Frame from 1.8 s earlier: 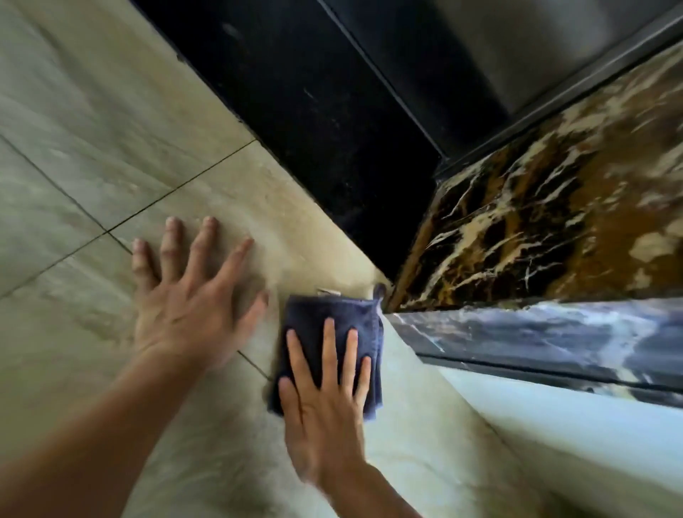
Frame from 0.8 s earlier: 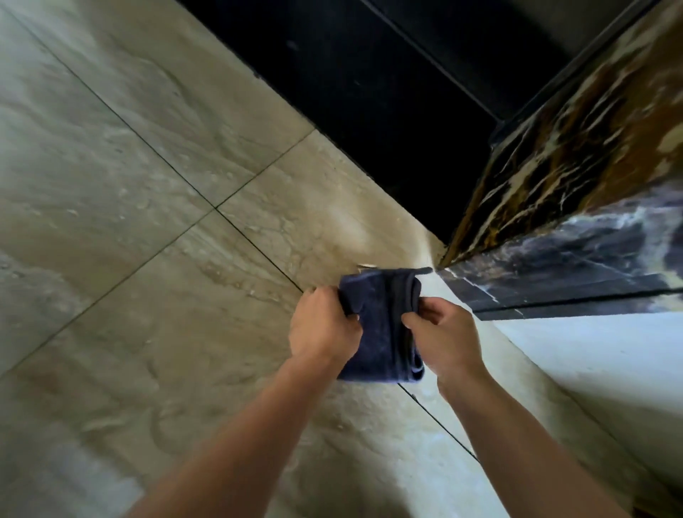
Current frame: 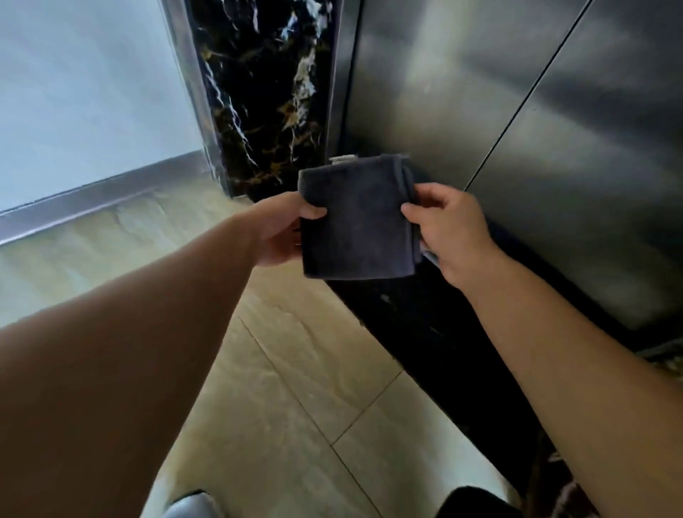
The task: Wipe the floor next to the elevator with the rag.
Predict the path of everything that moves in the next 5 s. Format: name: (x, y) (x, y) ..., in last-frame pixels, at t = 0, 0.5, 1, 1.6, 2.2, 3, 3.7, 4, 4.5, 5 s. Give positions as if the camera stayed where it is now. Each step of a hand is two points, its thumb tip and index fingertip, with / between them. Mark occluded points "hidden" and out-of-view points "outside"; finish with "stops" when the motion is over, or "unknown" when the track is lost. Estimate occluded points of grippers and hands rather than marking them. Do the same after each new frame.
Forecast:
dark blue folded rag: (357, 218) (340, 168) (305, 177) (298, 201) (318, 190) (292, 198) (245, 217) (312, 192) (319, 189) (238, 218)
left hand: (323, 219)/(330, 209) (321, 172)/(328, 166) (287, 179)/(284, 173) (236, 226)/(211, 216) (227, 231)/(204, 222) (229, 231)/(205, 222) (228, 237)/(205, 227) (227, 235)/(205, 224) (229, 234)/(206, 224) (189, 228)/(176, 226)
right hand: (401, 206)/(396, 191) (371, 152)/(365, 141) (330, 165)/(326, 162) (282, 220)/(287, 200) (316, 197)/(313, 188) (276, 211)/(277, 195) (232, 235)/(226, 231) (303, 196)/(303, 189) (309, 195)/(306, 185) (230, 237)/(217, 225)

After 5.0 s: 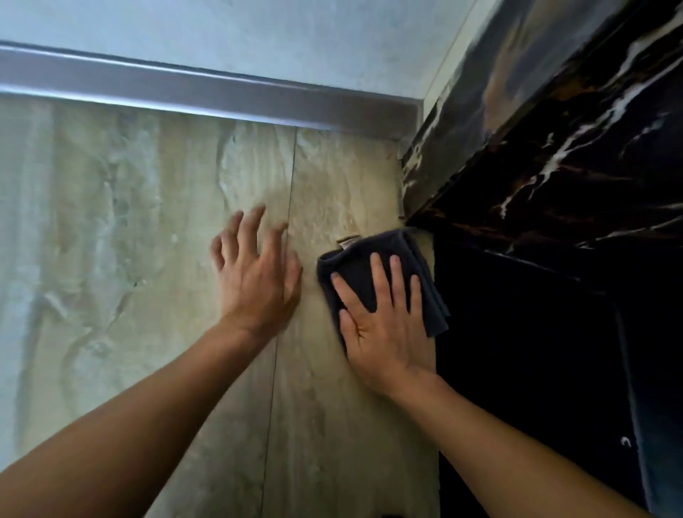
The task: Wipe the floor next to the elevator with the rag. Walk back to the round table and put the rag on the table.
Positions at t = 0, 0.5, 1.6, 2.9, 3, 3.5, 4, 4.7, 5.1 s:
dark blue folded rag: (381, 288) (348, 222) (102, 152) (244, 168) (269, 176) (285, 183) (323, 258) hidden hidden
left hand: (292, 255)/(280, 228) (219, 251)/(184, 215) (206, 246)/(137, 233) (196, 238)/(123, 226) (194, 237)/(121, 223) (204, 243)/(130, 223) (200, 239)/(132, 221) unknown
right hand: (344, 309)/(340, 269) (311, 240)/(312, 201) (93, 186)/(58, 162) (238, 205)/(224, 177) (252, 210)/(244, 182) (271, 214)/(261, 180) (316, 274)/(323, 232) unknown

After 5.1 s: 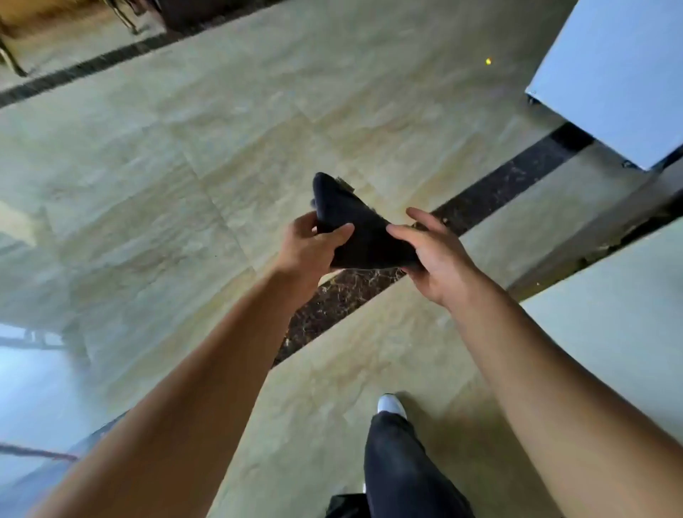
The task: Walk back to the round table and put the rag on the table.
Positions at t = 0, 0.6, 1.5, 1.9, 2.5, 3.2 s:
dark blue folded rag: (361, 232) outside outside outside outside outside
left hand: (354, 230)/(347, 221) outside outside outside outside outside
right hand: (386, 229)/(397, 207) outside outside outside outside outside

